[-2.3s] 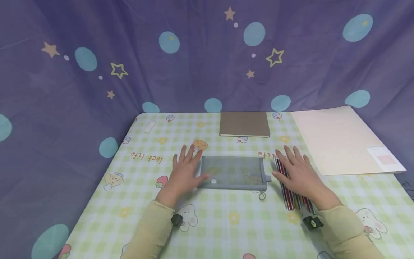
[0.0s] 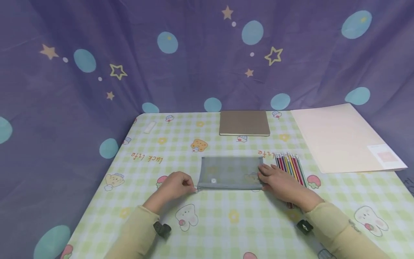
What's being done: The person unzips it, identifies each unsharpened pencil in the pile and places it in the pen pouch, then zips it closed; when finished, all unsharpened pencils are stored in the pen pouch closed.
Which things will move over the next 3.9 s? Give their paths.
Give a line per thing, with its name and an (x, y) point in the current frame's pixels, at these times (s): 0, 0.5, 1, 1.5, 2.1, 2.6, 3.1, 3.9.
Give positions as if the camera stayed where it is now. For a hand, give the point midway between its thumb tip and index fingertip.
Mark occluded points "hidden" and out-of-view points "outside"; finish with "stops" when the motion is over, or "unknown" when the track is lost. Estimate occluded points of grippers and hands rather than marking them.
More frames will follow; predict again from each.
gray mesh zipper pen pouch: (231, 173) (231, 172) (232, 173) (232, 173) (222, 171) (217, 168) stops
left hand: (189, 189) (189, 189) (203, 183) (202, 184) (196, 187) (197, 186) (199, 188) (200, 189)
right hand: (255, 181) (256, 182) (256, 182) (255, 178) (246, 170) (238, 161) (235, 155) (282, 162)

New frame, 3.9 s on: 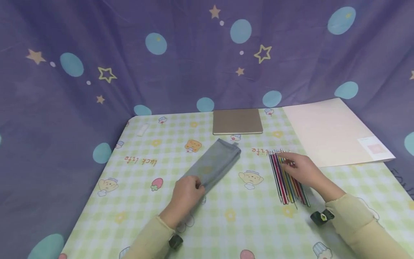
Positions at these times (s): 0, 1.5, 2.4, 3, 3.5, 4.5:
green unsharpened pencil: (300, 180) (300, 179) (298, 166) (270, 169) (245, 185) (223, 171)
right hand: (275, 159) (299, 183) (295, 170) (265, 171) (241, 186) (220, 170)

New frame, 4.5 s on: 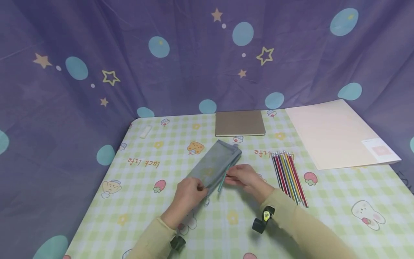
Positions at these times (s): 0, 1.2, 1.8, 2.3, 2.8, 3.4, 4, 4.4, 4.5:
gray mesh zipper pen pouch: (213, 168) (210, 167) (209, 167) (208, 166) stops
green unsharpened pencil: (226, 173) (219, 173) (218, 172) (216, 172) (216, 171) (217, 166) (213, 166) stops
right hand: (222, 172) (212, 176) (212, 174) (211, 177) (208, 187) (206, 185) (205, 183) stops

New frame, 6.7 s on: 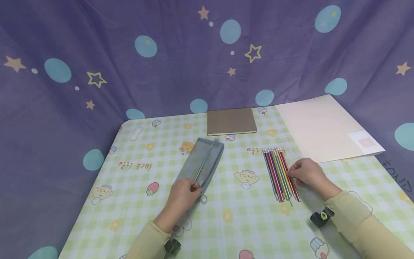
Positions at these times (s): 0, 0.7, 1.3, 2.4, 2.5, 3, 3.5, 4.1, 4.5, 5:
red unsharpened pencil: (290, 176) (289, 171) (262, 167) (216, 174) (215, 173) (212, 172) (210, 169) (202, 168) (207, 168) (206, 167)
right hand: (284, 176) (282, 171) (256, 164) (212, 169) (211, 168) (209, 167) (206, 170) (200, 180) stops

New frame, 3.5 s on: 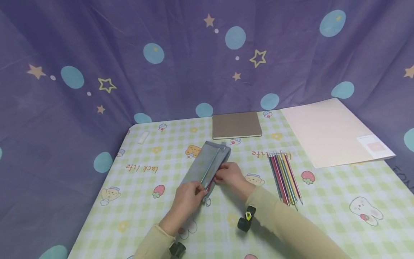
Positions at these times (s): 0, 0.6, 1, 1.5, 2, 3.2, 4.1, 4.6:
right hand: (211, 173) (205, 183) (206, 187) (205, 184) (219, 180) (273, 177) (278, 178) (278, 176)

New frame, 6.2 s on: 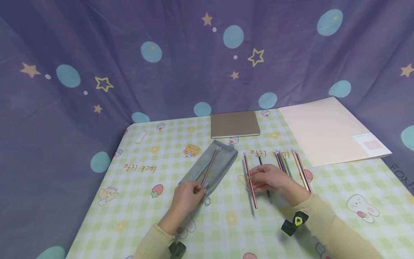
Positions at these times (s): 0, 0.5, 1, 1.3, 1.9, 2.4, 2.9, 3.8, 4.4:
red unsharpened pencil: (250, 180) (224, 182) (215, 177) (214, 175) (210, 169) stops
right hand: (244, 178) (220, 176) (213, 168) (212, 172) (205, 182) (231, 179) (280, 175) (285, 187) (287, 196)

